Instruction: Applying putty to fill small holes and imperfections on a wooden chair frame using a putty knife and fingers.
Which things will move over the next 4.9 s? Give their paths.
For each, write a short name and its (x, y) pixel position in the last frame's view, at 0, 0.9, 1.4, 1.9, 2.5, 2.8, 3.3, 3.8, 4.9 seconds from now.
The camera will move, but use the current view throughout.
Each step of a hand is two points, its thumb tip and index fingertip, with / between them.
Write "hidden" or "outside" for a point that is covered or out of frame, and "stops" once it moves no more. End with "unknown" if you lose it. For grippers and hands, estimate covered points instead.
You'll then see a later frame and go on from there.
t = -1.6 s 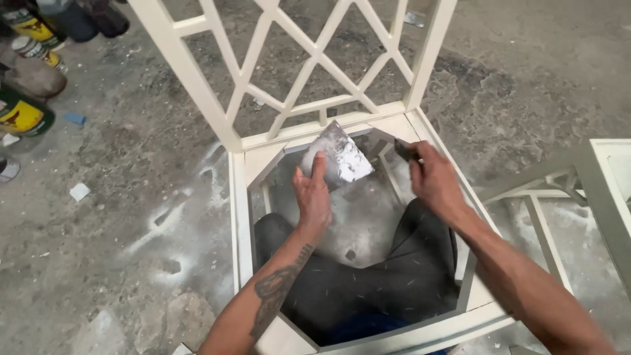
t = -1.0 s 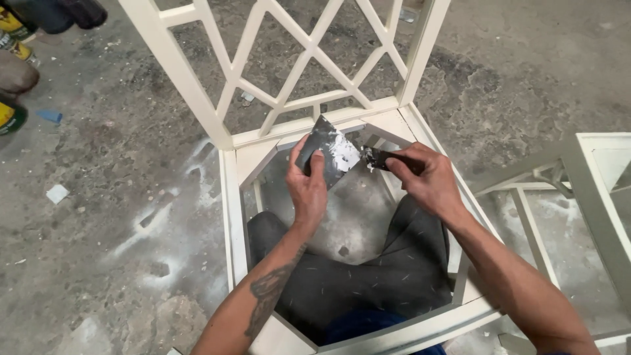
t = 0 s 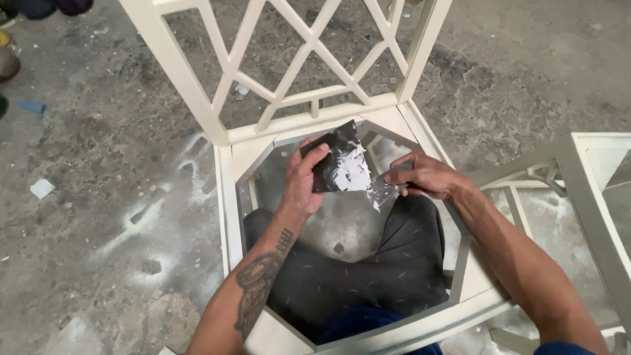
wide metal scraper loaded with white putty: (338, 161) (332, 157) (331, 146) (341, 149) (340, 148) (343, 149) (331, 156) (336, 163) (316, 164)
narrow dark putty knife: (388, 187) (372, 170) (395, 160) (363, 164) (364, 160) (364, 163) (392, 153) (413, 143) (414, 105)
left hand: (328, 147)/(328, 142) (319, 147)/(316, 146) (320, 149)/(317, 136) (333, 161)/(329, 139) (332, 160)/(329, 138) (335, 163)/(334, 140) (320, 142)/(327, 136) (337, 148)/(336, 155) (326, 138)/(305, 154)
right hand: (385, 182)/(392, 182) (354, 179)/(368, 187) (393, 169)/(391, 162) (360, 171)/(353, 170) (362, 169)/(357, 162) (357, 169)/(354, 168) (403, 162)/(395, 153) (426, 148)/(417, 137) (422, 125)/(411, 111)

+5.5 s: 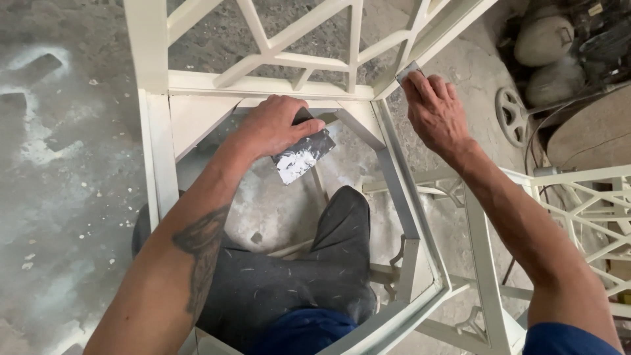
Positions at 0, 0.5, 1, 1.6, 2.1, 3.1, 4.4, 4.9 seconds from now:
wide metal scraper loaded with white putty: (301, 153) (300, 152) (302, 149) (311, 149) (311, 150) (314, 153) (313, 153) (309, 153)
narrow dark putty knife: (409, 75) (410, 72) (418, 103) (399, 93) (401, 88) (401, 90) (400, 91) (392, 107)
cream lattice-back wooden chair frame: (293, 92) (290, 89) (292, 89) (309, 92) (309, 92) (314, 96) (311, 95) (308, 96)
right hand: (415, 98)/(406, 82) (410, 99)/(405, 84) (421, 117)/(417, 103) (393, 109)/(405, 86) (394, 104)/(408, 80) (395, 104)/(411, 82) (396, 108)/(409, 85) (390, 125)/(396, 101)

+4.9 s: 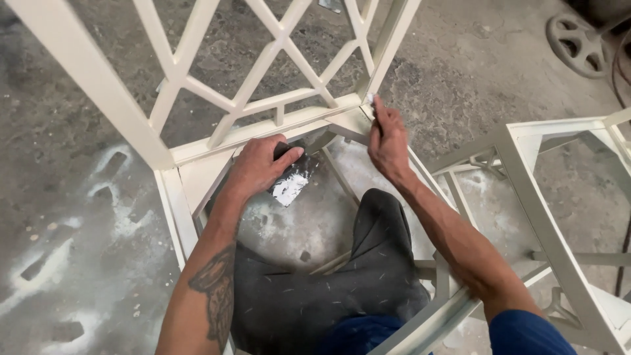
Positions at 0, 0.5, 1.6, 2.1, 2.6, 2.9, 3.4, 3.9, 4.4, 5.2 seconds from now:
narrow dark putty knife: (372, 105) (377, 101) (368, 104) (360, 102) (365, 124) (367, 111) (368, 99) (349, 106) (360, 92) (353, 85)
cream lattice-back wooden chair frame: (279, 126) (270, 127) (267, 127) (269, 125) (283, 118) (289, 121) (292, 117) stops
right hand: (377, 122)/(374, 97) (371, 106)/(380, 100) (364, 100)/(373, 108) (359, 96)/(361, 99) (360, 118)/(361, 117) (372, 110)/(371, 89) (375, 89)/(373, 69) (354, 102)/(356, 78) (366, 87)/(367, 70) (362, 81)/(365, 66)

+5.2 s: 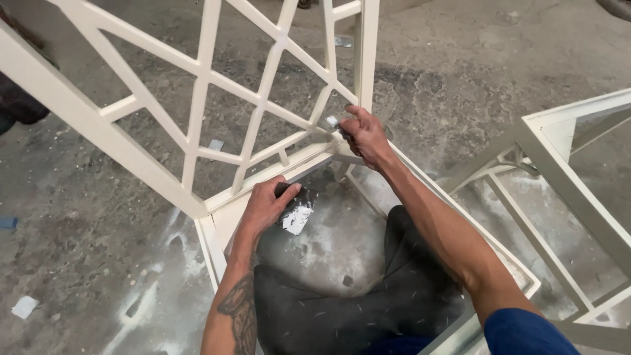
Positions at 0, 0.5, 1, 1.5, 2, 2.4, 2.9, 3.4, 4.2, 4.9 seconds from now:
wide metal scraper loaded with white putty: (297, 211) (296, 209) (294, 209) (288, 212) (291, 213) (293, 213) (296, 220) (298, 221) (307, 225) (307, 226)
narrow dark putty knife: (337, 126) (356, 148) (377, 126) (377, 93) (386, 84) (383, 59) (395, 45) outside outside outside
left hand: (300, 187)/(286, 201) (298, 184)/(284, 199) (297, 184)/(282, 200) (290, 182)/(279, 198) (292, 184)/(277, 199) (294, 183)/(278, 200) (286, 192)/(274, 209) (289, 195)/(284, 207) (300, 196)/(284, 214) (301, 197)/(285, 215)
right hand: (342, 122)/(346, 107) (360, 146)/(356, 149) (364, 132)/(373, 118) (381, 82)/(376, 87) (388, 71)/(390, 82) (388, 49)/(383, 55) (393, 64)/(393, 45) outside outside outside

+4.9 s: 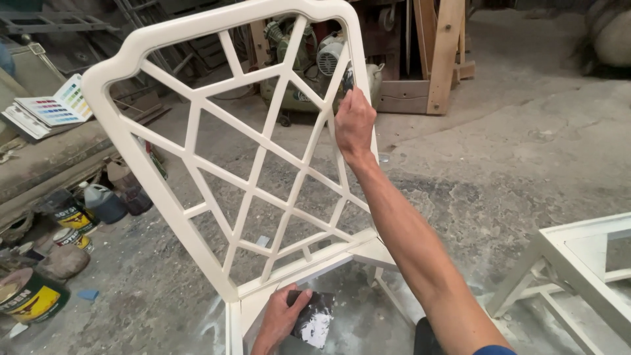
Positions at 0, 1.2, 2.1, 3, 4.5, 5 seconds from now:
wide metal scraper loaded with white putty: (314, 319) (313, 319) (313, 319) (311, 318) (305, 306) (280, 273)
narrow dark putty knife: (348, 81) (348, 75) (347, 80) (351, 86) (336, 142) (299, 189)
left hand: (311, 290)/(296, 306) (310, 289)/(298, 306) (310, 288)/(298, 306) (311, 290)/(301, 306) (296, 277)/(286, 296) (250, 264)/(259, 263)
right hand: (349, 92)/(344, 105) (349, 84)/(344, 86) (351, 89)/(342, 93) (357, 90)/(351, 100) (345, 148)/(345, 145) (307, 197)/(293, 181)

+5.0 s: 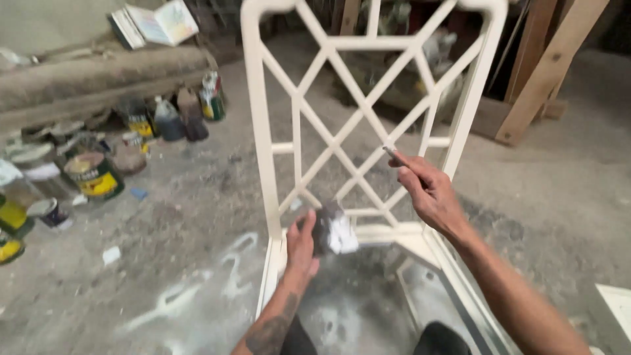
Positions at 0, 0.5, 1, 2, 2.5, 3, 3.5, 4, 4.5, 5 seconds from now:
wide metal scraper loaded with white putty: (335, 230) (334, 219) (331, 219) (324, 217) (314, 213) (317, 216) (325, 227) (330, 234) stops
narrow dark putty knife: (396, 158) (376, 223) (361, 223) (373, 217) (345, 233) (345, 233) (394, 107) (385, 10) stops
left hand: (314, 212)/(317, 215) (323, 211)/(323, 205) (323, 215)/(323, 208) (313, 215)/(315, 209) (298, 219)/(298, 206) (300, 223)/(300, 209) (306, 220)/(310, 213) (315, 227)/(321, 220) stops
right hand: (402, 167)/(392, 149) (373, 242)/(369, 221) (361, 240)/(356, 221) (384, 216)/(370, 210) (340, 246)/(335, 227) (341, 247)/(336, 232) (383, 124)/(389, 96) (368, 30)/outside (372, 22)/(372, 14) (366, 32)/outside

